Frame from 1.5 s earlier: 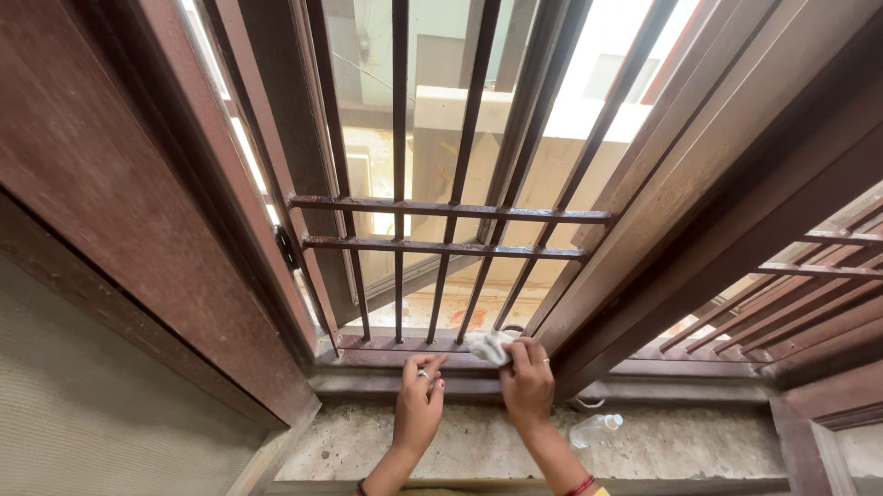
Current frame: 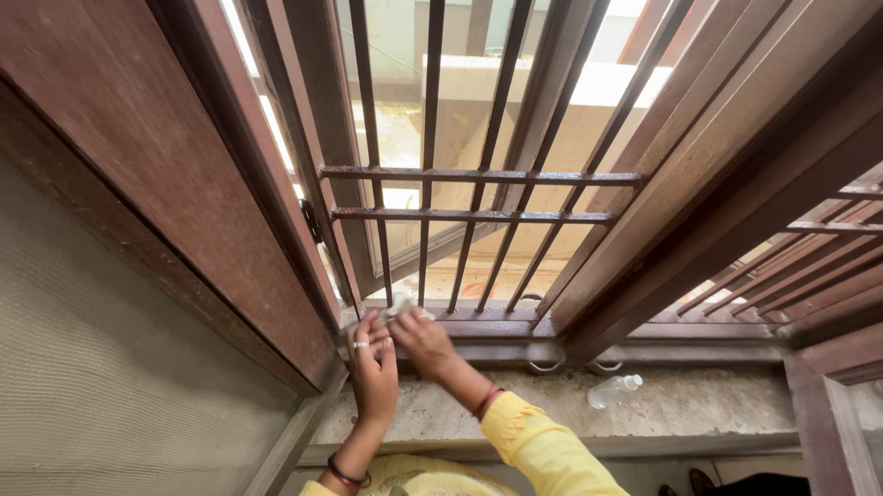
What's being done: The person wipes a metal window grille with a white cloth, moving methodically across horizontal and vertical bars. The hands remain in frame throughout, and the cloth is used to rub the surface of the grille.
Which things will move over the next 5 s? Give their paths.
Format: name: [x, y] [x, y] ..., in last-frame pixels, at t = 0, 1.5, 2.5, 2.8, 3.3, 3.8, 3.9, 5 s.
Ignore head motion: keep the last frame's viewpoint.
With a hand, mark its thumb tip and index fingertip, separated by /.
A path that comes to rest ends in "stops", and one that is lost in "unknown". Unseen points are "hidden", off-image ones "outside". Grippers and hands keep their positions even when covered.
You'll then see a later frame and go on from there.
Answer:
white cloth: [397, 311] [398, 313] [507, 332] [482, 327] [406, 331] [464, 325] [482, 324] [398, 328]
left hand: [387, 338]/[375, 313] [384, 290]/[379, 269] [396, 282]/[396, 269] [398, 284]/[394, 269] [398, 284]/[394, 271] [390, 279]/[391, 265] [389, 279]/[391, 265] [383, 309]/[385, 300]
right hand: [406, 333]/[393, 317] [379, 336]/[373, 324] [519, 346]/[519, 326] [489, 338]/[486, 331] [373, 355]/[367, 330] [470, 341]/[465, 321] [485, 338]/[481, 325] [397, 350]/[387, 330]

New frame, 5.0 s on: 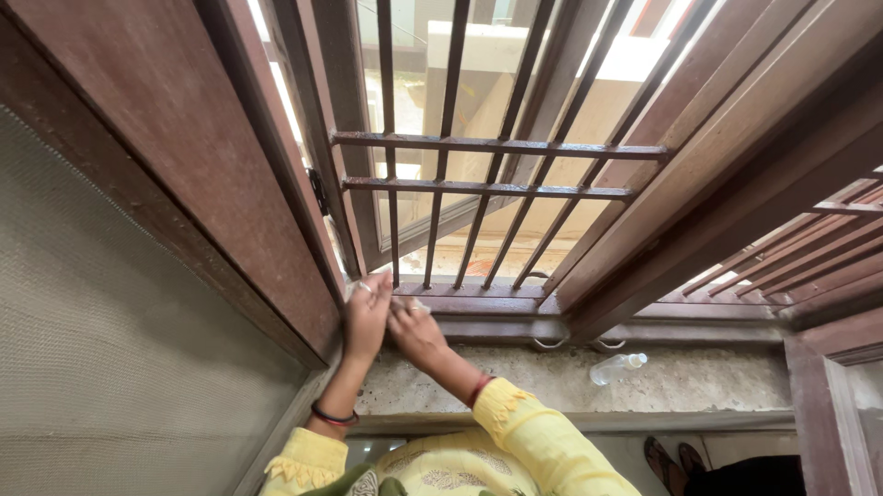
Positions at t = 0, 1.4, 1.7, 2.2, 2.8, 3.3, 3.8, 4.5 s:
white cloth: [404, 304] [344, 194] [352, 190] [367, 279] [369, 267] [351, 203] [363, 255] [402, 318]
left hand: [391, 285]/[393, 276] [360, 211]/[325, 194] [367, 204]/[342, 190] [375, 288]/[366, 280] [375, 263]/[362, 256] [365, 207]/[343, 190] [376, 263]/[360, 256] [406, 325]/[391, 313]
right hand: [403, 326]/[393, 306] [429, 349]/[419, 343] [427, 348]/[417, 344] [428, 356]/[415, 351] [439, 247]/[450, 212] [431, 232]/[432, 230] [432, 232]/[434, 230] [428, 310]/[426, 283]

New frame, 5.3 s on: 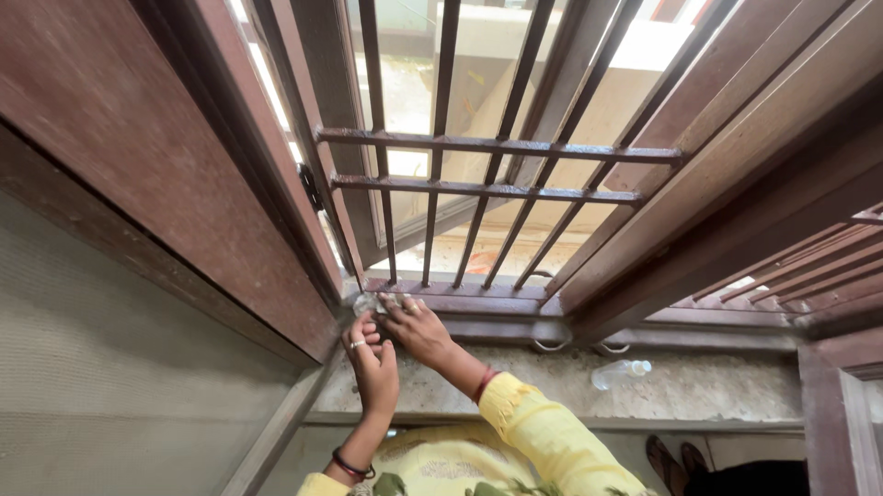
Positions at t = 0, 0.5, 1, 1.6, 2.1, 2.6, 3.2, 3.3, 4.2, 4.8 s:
white cloth: [371, 304] [471, 313] [496, 313] [409, 304] [491, 313] [498, 261] [499, 241] [492, 255] [493, 311] [560, 274]
left hand: [389, 342]/[370, 314] [395, 266]/[392, 239] [392, 257]/[399, 238] [389, 253]/[399, 236] [389, 252]/[399, 240] [391, 253]/[400, 240] [391, 255]/[402, 240] [391, 254]/[402, 239] [476, 318]/[468, 315] [461, 305]/[465, 290]
right hand: [399, 332]/[384, 314] [498, 332]/[467, 315] [501, 327]/[497, 317] [433, 322]/[423, 309] [513, 321]/[504, 303] [513, 265]/[516, 245] [508, 230]/[510, 230] [499, 247]/[500, 242] [496, 319]/[511, 298] [557, 287]/[565, 271]

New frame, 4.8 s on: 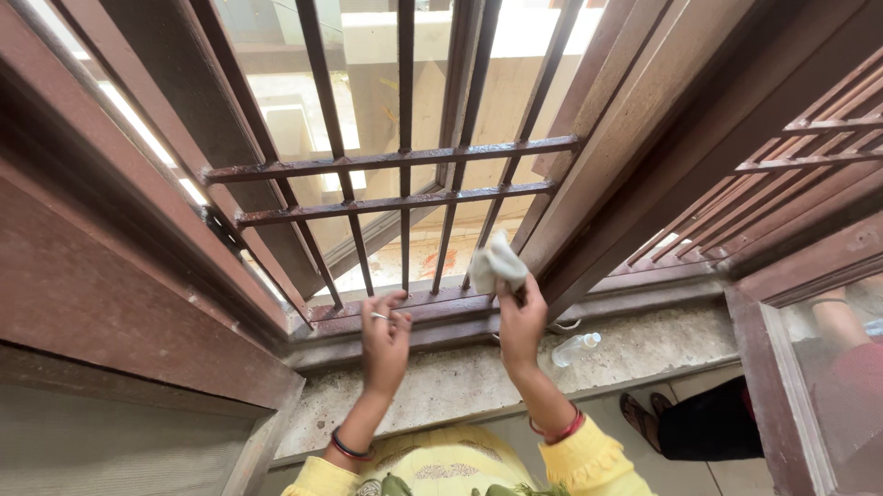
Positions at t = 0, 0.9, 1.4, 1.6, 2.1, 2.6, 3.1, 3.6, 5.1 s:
white cloth: [497, 266] [457, 279] [461, 323] [477, 322] [465, 310] [342, 335] [403, 324] [426, 293] [364, 308]
left hand: [407, 315]/[408, 299] [368, 260]/[372, 259] [369, 261]/[374, 261] [369, 260]/[374, 260] [364, 267]/[371, 256] [315, 286]/[317, 273] [330, 293]/[321, 270] [334, 290]/[330, 272] [340, 298]/[335, 288]
right hand: [496, 279]/[501, 261] [462, 272]/[466, 263] [475, 331]/[470, 321] [482, 340]/[477, 328] [459, 328]/[460, 305] [359, 341]/[341, 325] [419, 320]/[403, 307] [447, 304]/[432, 291] [364, 339]/[351, 324]

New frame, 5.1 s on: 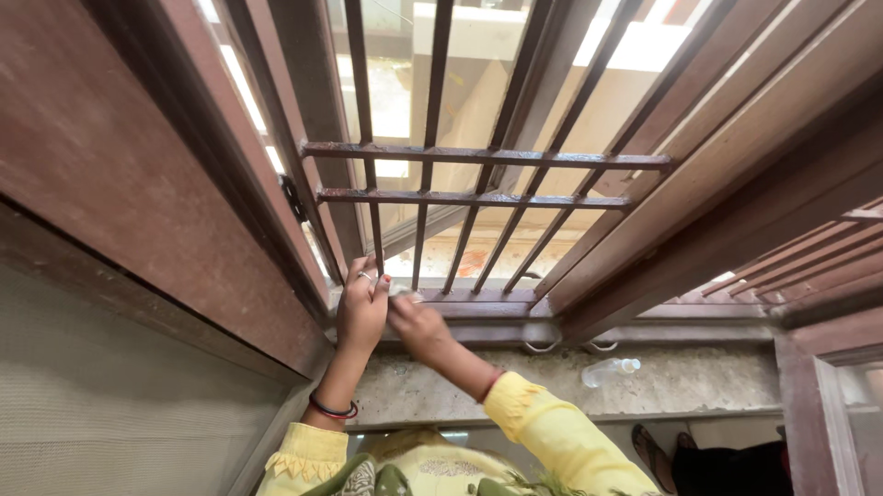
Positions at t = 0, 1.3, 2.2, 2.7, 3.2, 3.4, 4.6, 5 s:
white cloth: [404, 295] [482, 331] [484, 293] [482, 293] [415, 297] [405, 297] [501, 302] [476, 329]
left hand: [386, 281]/[382, 271] [472, 336]/[468, 313] [430, 322]/[435, 311] [414, 315]/[407, 291] [395, 324]/[388, 301] [380, 326]/[375, 314] [403, 324]/[406, 317] [465, 330]/[463, 313]
right hand: [400, 325]/[390, 308] [488, 339]/[487, 324] [492, 304]/[481, 294] [492, 305]/[482, 293] [431, 310]/[416, 295] [420, 311]/[406, 297] [508, 309]/[494, 296] [487, 331]/[484, 312]

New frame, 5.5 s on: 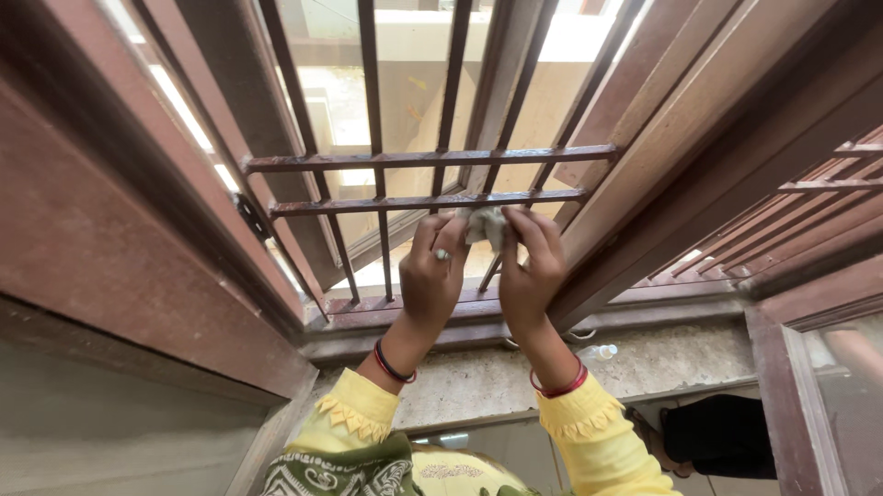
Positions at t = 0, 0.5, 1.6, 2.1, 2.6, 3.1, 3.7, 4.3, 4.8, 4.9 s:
white cloth: [486, 226] [477, 239] [465, 258] [474, 306] [521, 221] [506, 241] [495, 262] [503, 236] [482, 279] [484, 284]
left hand: [463, 237]/[462, 220] [458, 262]/[465, 233] [449, 268]/[454, 245] [459, 314]/[467, 296] [414, 281]/[401, 251] [420, 276]/[425, 265] [419, 273]/[425, 261] [416, 277]/[422, 266] [428, 276]/[424, 273] [436, 288]/[423, 274]
right hand: [509, 229]/[507, 218] [485, 250]/[485, 236] [472, 265]/[473, 247] [470, 309]/[476, 292] [518, 215]/[529, 200] [499, 231]/[505, 233] [489, 258]/[495, 242] [500, 232]/[506, 226] [486, 283]/[487, 274] [487, 287]/[487, 278]

